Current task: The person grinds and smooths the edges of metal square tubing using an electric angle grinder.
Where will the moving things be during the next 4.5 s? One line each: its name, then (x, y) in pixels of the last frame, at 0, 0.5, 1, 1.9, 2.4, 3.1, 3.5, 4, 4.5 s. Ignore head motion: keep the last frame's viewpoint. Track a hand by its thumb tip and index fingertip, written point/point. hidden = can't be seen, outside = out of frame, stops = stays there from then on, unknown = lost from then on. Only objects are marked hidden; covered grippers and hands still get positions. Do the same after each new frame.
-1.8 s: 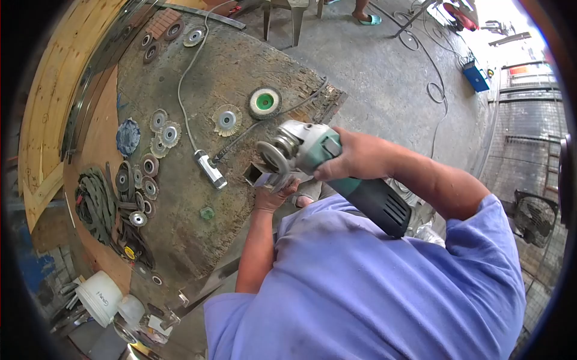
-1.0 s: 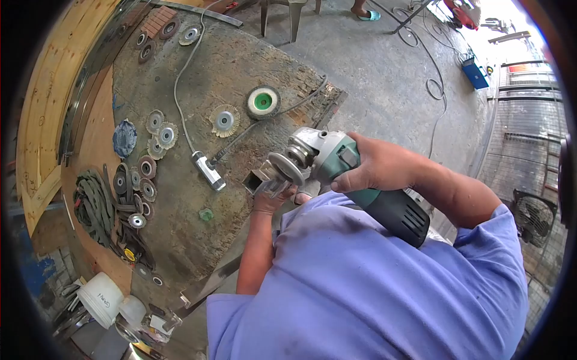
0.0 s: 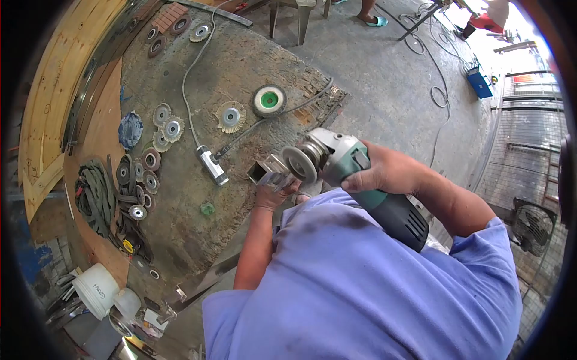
green and black angle grinder: (368, 187) (365, 192) (386, 203) (363, 182) (360, 171) (377, 175) (357, 165) (364, 169) (384, 127)
square steel tube: (269, 174) (275, 169) (275, 165) (272, 161) (272, 167) (271, 170) (270, 175) (270, 174) (283, 163)
grey abrasive disc: (299, 166) (297, 178) (337, 167) (295, 152) (291, 153) (305, 161) (283, 145) (295, 156) (324, 131)
left hand: (303, 188)/(292, 176) (301, 185)/(292, 172) (306, 182)/(291, 165) (308, 174)/(299, 167) (299, 174)/(299, 162) (306, 175)/(297, 168) (309, 178)/(303, 172) (305, 179)/(299, 167) (306, 178)/(294, 164)
right hand: (345, 189)/(344, 160) (343, 196)/(344, 163) (374, 208)/(370, 164) (342, 179)/(345, 148) (337, 172)/(337, 138) (356, 178)/(353, 142) (331, 165)/(331, 135) (343, 172)/(341, 140) (371, 140)/(347, 102)

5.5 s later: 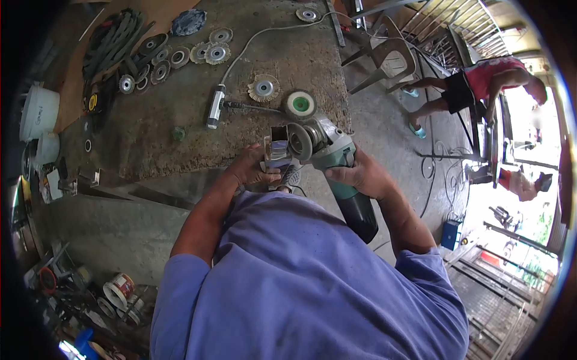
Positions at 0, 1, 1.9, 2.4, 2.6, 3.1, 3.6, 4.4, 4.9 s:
green and black angle grinder: (343, 178) (333, 198) (337, 209) (344, 184) (346, 170) (351, 165) (344, 158) (324, 205) (365, 200)
square steel tube: (278, 151) (275, 152) (267, 150) (272, 154) (273, 154) (272, 153) (273, 153) (262, 149) (261, 150)
grey abrasive disc: (298, 142) (298, 154) (298, 158) (294, 141) (290, 136) (300, 132) (291, 136) (291, 153) (372, 152)
left hand: (277, 180)/(278, 157) (274, 180)/(277, 157) (275, 181)/(274, 169) (274, 177)/(276, 166) (275, 180)/(277, 164) (275, 182)/(276, 162) (274, 181)/(275, 167) (274, 181)/(273, 168) (269, 182)/(264, 169)
right hand: (327, 174)/(332, 145) (319, 194)/(324, 164) (324, 195)/(329, 177) (326, 175)/(335, 151) (327, 164)/(339, 135) (338, 162)/(347, 129) (330, 161)/(334, 127) (314, 198)/(329, 172) (373, 193)/(362, 169)

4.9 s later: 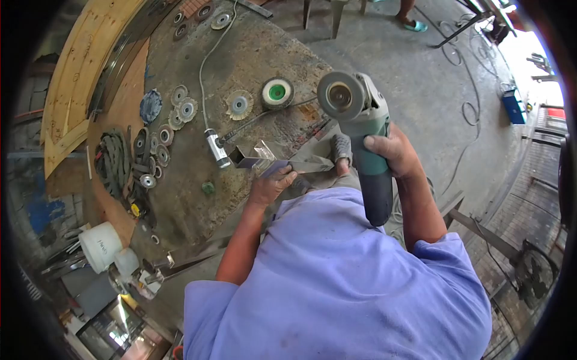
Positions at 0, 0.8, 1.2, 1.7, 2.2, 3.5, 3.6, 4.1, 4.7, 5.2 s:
green and black angle grinder: (370, 148) (324, 114) (308, 94) (290, 76) (296, 69) (299, 60) (296, 63) (292, 65) stops
square steel tube: (261, 162) (274, 136) (274, 136) (277, 144) (279, 149) (256, 189) (237, 212) (164, 308) (148, 306) (157, 285)
grey abrasive disc: (340, 95) (295, 68) (273, 55) (259, 51) (272, 46) (275, 37) (272, 40) (269, 45) (267, 47) (263, 48)
left hand: (295, 177)/(286, 168) (353, 140)/(349, 137) (335, 152)/(323, 151) (312, 154)/(285, 138) (317, 151)/(291, 142) (297, 178)/(266, 166) (281, 189)/(248, 188) (175, 261)/(166, 281) (156, 273)/(152, 292) (166, 256)/(162, 265)
right hand: (366, 140)/(351, 117) (321, 94)/(305, 105) (298, 95)/(303, 91) (282, 79)/(289, 83) (297, 86)/(306, 74) (295, 77)/(309, 56) (291, 79)/(305, 58) (290, 80)/(299, 59) stops

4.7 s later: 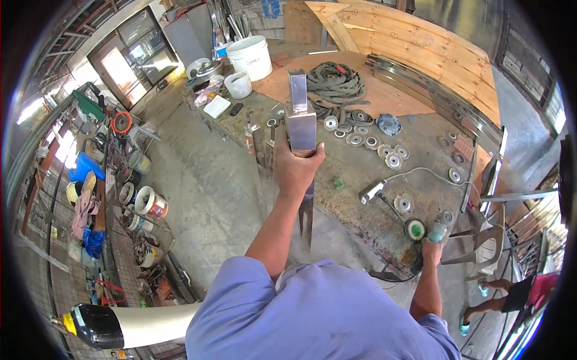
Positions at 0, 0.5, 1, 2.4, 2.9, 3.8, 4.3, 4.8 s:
square steel tube: (302, 133) (309, 144) (304, 173) stops
reddish-brown flap disc: (371, 142) (371, 142) (371, 142) (371, 142) (371, 142) (371, 142) (371, 142) (358, 148)
left hand: (321, 147)/(292, 133) (325, 156)/(308, 147) (314, 189)/(304, 189) (389, 203)/(392, 198) (387, 199)/(386, 198) (383, 162)/(389, 153) (377, 154)/(373, 144) (369, 142)/(370, 133)

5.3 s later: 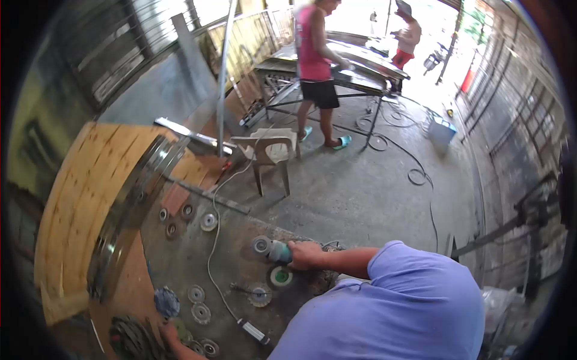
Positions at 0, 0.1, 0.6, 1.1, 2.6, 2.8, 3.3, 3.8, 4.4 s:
green and black angle grinder: (285, 253) (284, 252) (285, 252) (283, 292) hidden hidden (316, 340) (311, 344) outside
grey abrasive disc: (261, 246) (262, 245) (264, 240) (254, 253) hidden hidden hidden (282, 333) (272, 356)
green mesh disc: (179, 329) (170, 319) (233, 286) hidden hidden hidden hidden hidden hidden
left hand: (171, 321)/(164, 321) (154, 316)/(149, 314) (235, 286)/(225, 285) unknown
right hand: (290, 266)/(293, 250) (292, 265)/(295, 250) (291, 264)/(291, 254) (289, 312)/(276, 298) (316, 352)/(270, 341) (313, 355)/(265, 341) (307, 352)/(259, 336) (304, 355)/(254, 345) outside

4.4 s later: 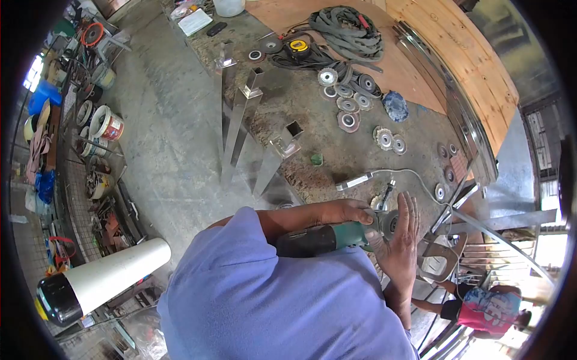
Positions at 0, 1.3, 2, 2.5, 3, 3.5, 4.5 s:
green and black angle grinder: (335, 237) (349, 257) (348, 259) (350, 260) (357, 258) (350, 258) (352, 255)
grey abrasive disc: (393, 224) hidden (398, 247) (406, 243) (400, 239) (408, 242) (387, 243)
left hand: (374, 222)/(376, 216) (384, 242)/(384, 231) (385, 246)/(388, 233) (389, 246)/(396, 232) (387, 244)/(387, 227) (386, 242)/(385, 225) (375, 234)/(379, 226)
right hand: (362, 235)/(404, 197) (370, 259)/(402, 215) (391, 254)/(398, 235) (398, 244)/(408, 231) (422, 256)/(431, 245) (405, 251)/(412, 241) (390, 239)/(386, 235)

